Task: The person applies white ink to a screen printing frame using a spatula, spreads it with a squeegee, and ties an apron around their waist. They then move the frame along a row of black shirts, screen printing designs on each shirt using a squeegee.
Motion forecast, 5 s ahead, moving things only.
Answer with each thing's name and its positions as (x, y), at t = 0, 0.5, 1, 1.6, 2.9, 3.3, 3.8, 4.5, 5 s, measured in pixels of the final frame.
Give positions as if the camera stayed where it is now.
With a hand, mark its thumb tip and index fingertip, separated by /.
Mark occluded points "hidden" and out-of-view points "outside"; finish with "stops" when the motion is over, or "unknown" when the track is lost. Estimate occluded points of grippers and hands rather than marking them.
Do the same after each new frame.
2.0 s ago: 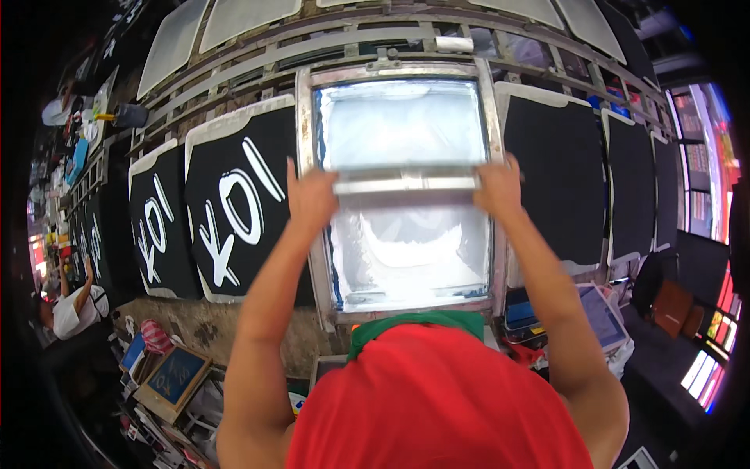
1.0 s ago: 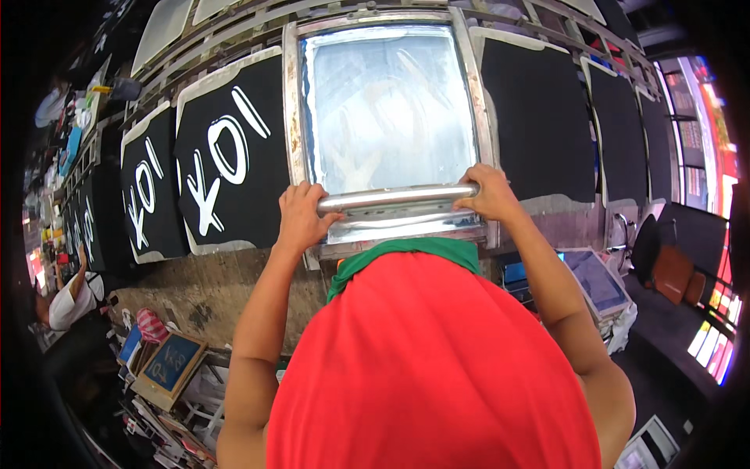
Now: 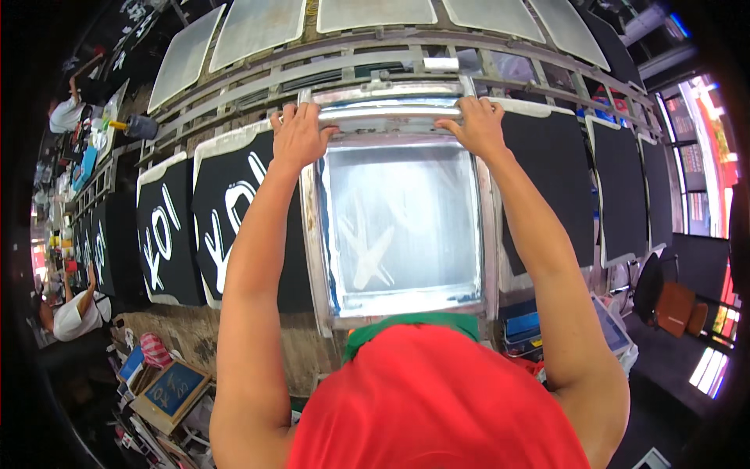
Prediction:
metal squeegee: (390, 120) (387, 108) (387, 105) (394, 179) (455, 196) (522, 191) (539, 196) (517, 191) (553, 199)
screen printing frame: (401, 202) (401, 202) (401, 202) (401, 202) (476, 191) (520, 188) (522, 190) (518, 191) (524, 192)
left hand: (335, 127)/(316, 112) (322, 117)/(323, 97) (322, 117)/(325, 90) (321, 188)/(328, 175) (419, 246)/(400, 246) (502, 239)/(476, 245) (518, 236)/(490, 239) (495, 235)/(464, 234) (501, 214)/(499, 200)
right hand: (437, 122)/(459, 106) (432, 110)/(450, 90) (444, 109)/(448, 89) (466, 177)/(462, 169) (564, 257)/(552, 267) (593, 240)/(581, 252) (591, 237)/(581, 248) (588, 242)/(590, 240) (589, 187)/(590, 158)

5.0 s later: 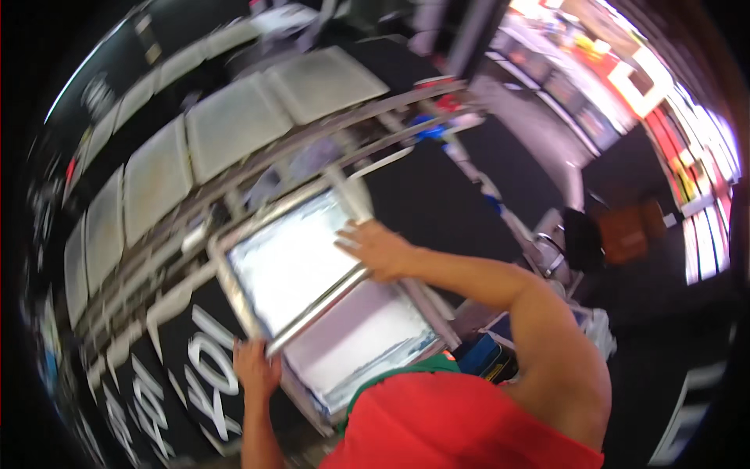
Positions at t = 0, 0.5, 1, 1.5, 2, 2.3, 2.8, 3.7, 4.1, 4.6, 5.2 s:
metal squeegee: (319, 310) (285, 244) (282, 246) (313, 333) (302, 350) (305, 289) (291, 245) (298, 254) (380, 374) (369, 358) (282, 229)
left hand: (278, 350)/(267, 342) (235, 279)/(238, 272) (234, 285)/(234, 275) (326, 396)/(310, 391) (355, 394)/(335, 404) (293, 352)/(284, 349) (244, 274)/(241, 260) (248, 288)/(250, 277) (330, 403)/(320, 394) (336, 379)/(312, 378) (236, 263)/(230, 248)
right hand: (364, 265)/(339, 240) (338, 213)/(329, 209) (330, 211)/(323, 209) (315, 269)/(305, 276) (276, 303)/(270, 309) (329, 227)/(321, 226) (342, 216)/(334, 210) (350, 226)/(340, 219) (435, 347)/(426, 331) (400, 334)/(406, 311) (323, 215)/(329, 193)

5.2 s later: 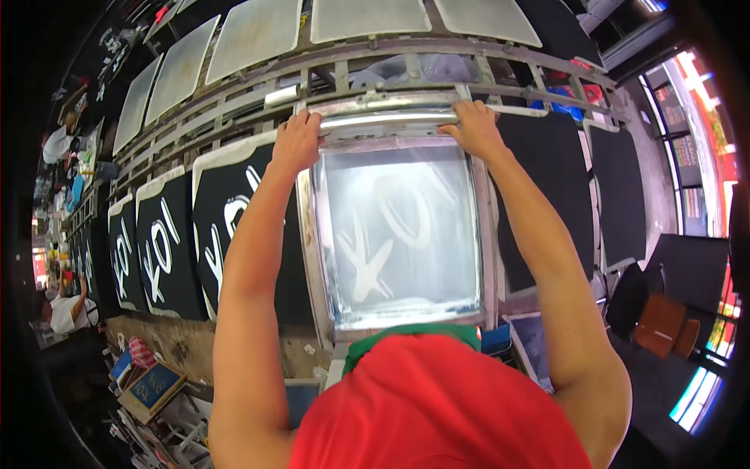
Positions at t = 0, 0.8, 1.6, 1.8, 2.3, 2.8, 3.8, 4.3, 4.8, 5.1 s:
metal squeegee: (387, 122) (407, 317) (402, 250) (406, 311) (391, 163) (404, 305) (385, 134) (384, 120) (384, 123) (387, 159)
left hand: (319, 136)/(319, 117) (341, 327)/(345, 315) (331, 264)/(334, 251) (335, 313)/(341, 302) (321, 172)/(327, 160) (355, 315)/(338, 294) (331, 143)/(312, 127) (319, 131)/(320, 111) (317, 133)/(322, 116) (319, 172)/(324, 157)
right hand: (438, 129)/(454, 110) (473, 313)/(467, 302) (468, 253)/(465, 234) (474, 304)/(466, 292) (460, 161)/(452, 150) (460, 303)/(470, 279) (433, 136)/(453, 117) (434, 122)/(447, 102) (449, 123)/(448, 106) (455, 158)/(454, 147)

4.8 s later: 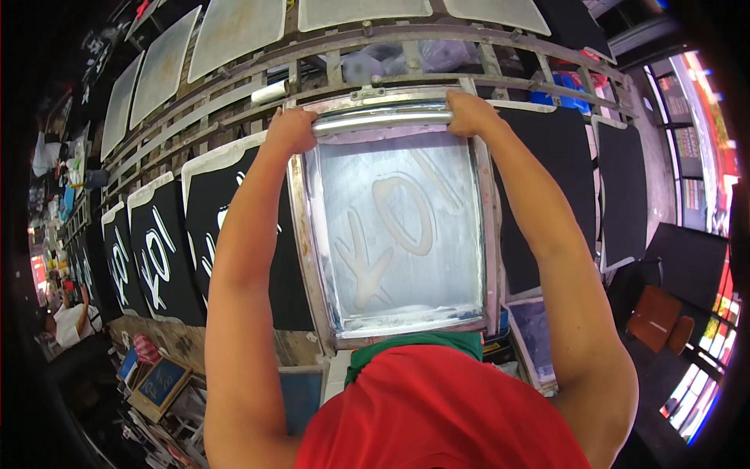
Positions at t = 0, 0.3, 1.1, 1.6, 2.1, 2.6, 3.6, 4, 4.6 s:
metal squeegee: (382, 120) (386, 160) (383, 245) (418, 220) (535, 213) (542, 206) (542, 151) (535, 172) (537, 131)
screen printing frame: (394, 215) (394, 215) (401, 217) (443, 206) (526, 194) (523, 195) (531, 198) stops
left hand: (309, 133)/(314, 113) (313, 176)/(318, 159) (337, 299)/(317, 283) (387, 279)/(370, 273) (511, 261)/(484, 259) (517, 249)/(491, 247) (491, 149)/(496, 138) (484, 172)/(484, 161) (484, 130)/(485, 118)
right hand: (452, 119)/(451, 100) (458, 159)/(457, 146) (505, 272)/(513, 267) (540, 271)/(528, 277) (593, 244)/(583, 254) (597, 242)/(590, 246) (582, 157)/(575, 146) (576, 179)/(571, 169) (579, 139)/(573, 129)

